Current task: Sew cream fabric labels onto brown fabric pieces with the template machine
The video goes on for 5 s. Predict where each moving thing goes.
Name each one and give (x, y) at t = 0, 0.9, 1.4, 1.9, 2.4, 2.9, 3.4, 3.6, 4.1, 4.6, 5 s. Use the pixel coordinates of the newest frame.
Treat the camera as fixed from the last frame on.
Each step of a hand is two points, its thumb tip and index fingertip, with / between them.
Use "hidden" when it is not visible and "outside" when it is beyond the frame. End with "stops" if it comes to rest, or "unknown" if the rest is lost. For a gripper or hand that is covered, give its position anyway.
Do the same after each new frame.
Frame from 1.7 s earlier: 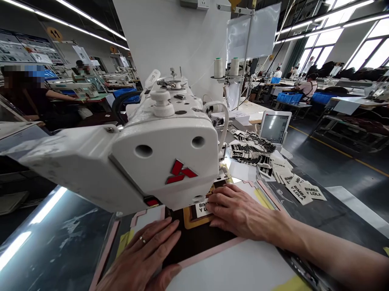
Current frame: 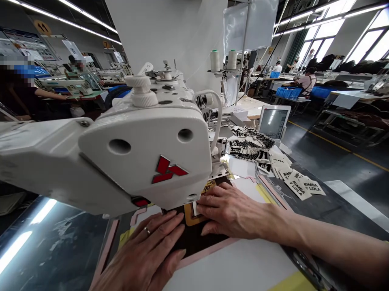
brown fabric piece: (196, 234) (200, 231) (201, 230) (207, 225) (206, 226) (208, 228) (200, 231) (200, 231) (198, 233) (203, 231) (202, 232)
left hand: (178, 252)/(186, 227) (201, 242)/(201, 213) (192, 244)/(195, 214) (202, 241)/(200, 211) (201, 244)/(199, 209) (201, 246)/(200, 210) (201, 248)/(200, 213) (191, 236)/(192, 209) (174, 229)/(182, 206) (194, 234)/(196, 208) (191, 235)/(197, 210)
right hand: (199, 239)/(198, 215) (207, 236)/(201, 213) (205, 240)/(201, 216) (220, 228)/(212, 206) (216, 227)/(208, 208) (217, 226)/(214, 212) (201, 238)/(199, 210) (200, 241)/(199, 210) (203, 241)/(202, 214) (205, 237)/(202, 212) (205, 238)/(201, 214)

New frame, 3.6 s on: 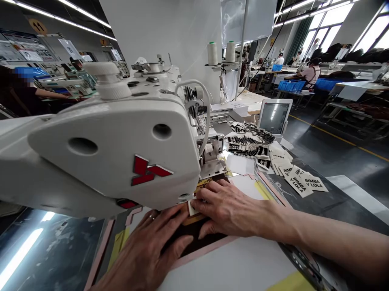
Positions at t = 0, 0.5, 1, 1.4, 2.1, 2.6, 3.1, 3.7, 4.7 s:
left hand: (186, 236)/(188, 208) (170, 229)/(178, 205) (190, 234)/(192, 207) (187, 234)/(193, 209) (167, 239)/(176, 216) (170, 225)/(165, 222) (168, 228)/(171, 212) (165, 225)/(167, 217) (163, 225)/(169, 210)
right hand: (195, 241)/(196, 209) (199, 241)/(198, 213) (200, 237)/(198, 212) (200, 239)/(197, 213) (200, 238)/(192, 212) (199, 239)/(190, 213) (200, 237)/(192, 214) (200, 234)/(192, 214) (201, 234)/(191, 213)

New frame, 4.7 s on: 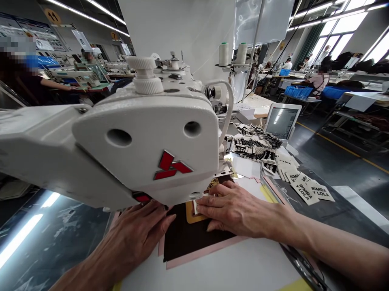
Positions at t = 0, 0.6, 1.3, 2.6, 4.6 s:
cream BIMBA Y LOLA label: (198, 206) (198, 206) (198, 203) (187, 207) (183, 214)
brown fabric piece: (193, 232) (193, 231) (193, 227) (182, 233) (187, 236)
metal scissors on a red cord: (303, 267) (303, 267) (303, 267) (303, 267) outside
left hand: (168, 220)/(174, 206) (169, 219)/(171, 214) (169, 213)/(163, 222) (155, 219)/(158, 209) (87, 249)/(113, 233)
right hand: (207, 232)/(196, 210) (206, 230)/(196, 210) (206, 220)/(196, 206) (204, 227)/(195, 214) outside

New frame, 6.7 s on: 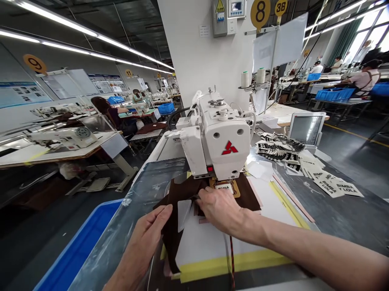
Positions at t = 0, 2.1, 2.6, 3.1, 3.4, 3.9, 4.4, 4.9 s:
brown fabric piece: (175, 206) outside hidden hidden hidden hidden hidden hidden
metal scissors on a red cord: (198, 198) hidden outside (308, 204) (294, 201) (291, 198) (294, 198) (306, 198)
right hand: (203, 203)/(203, 204) outside unknown

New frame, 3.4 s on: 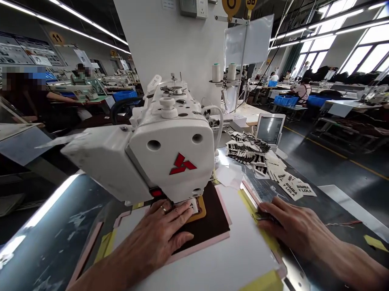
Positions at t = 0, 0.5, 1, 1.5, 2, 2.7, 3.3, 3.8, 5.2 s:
metal scissors on a red cord: (265, 215) (263, 212) (266, 214) (280, 215) stops
left hand: (187, 235)/(194, 209) (186, 218)/(190, 205) (178, 223)/(184, 216) (186, 226)/(194, 207) (185, 228)/(195, 207) (183, 229)/(194, 209) stops
right hand: (262, 220)/(260, 212) (261, 216)/(258, 209) (267, 221)/(262, 209) (214, 234)/(208, 224) (198, 244)/(195, 218) (200, 232)/(198, 217) (199, 234)/(196, 218) (218, 241)/(215, 227) (217, 240)/(213, 226)

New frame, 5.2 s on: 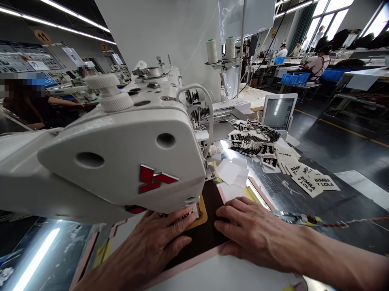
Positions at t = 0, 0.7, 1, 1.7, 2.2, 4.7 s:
cream BIMBA Y LOLA label: (185, 214) (187, 209) (189, 207) (193, 204) (193, 204) hidden
brown fabric piece: (198, 232) (197, 223) (197, 218) (189, 225) (203, 228) hidden
left hand: (182, 237)/(196, 214) (183, 226)/(194, 204) (180, 224)/(192, 202) (149, 236)/(157, 214) (170, 256)/(172, 225) unknown
right hand: (221, 251)/(217, 232) (223, 240)/(217, 224) (224, 239)/(219, 223) (228, 232)/(223, 222) (238, 214)/(235, 213) (236, 164)/(239, 161)

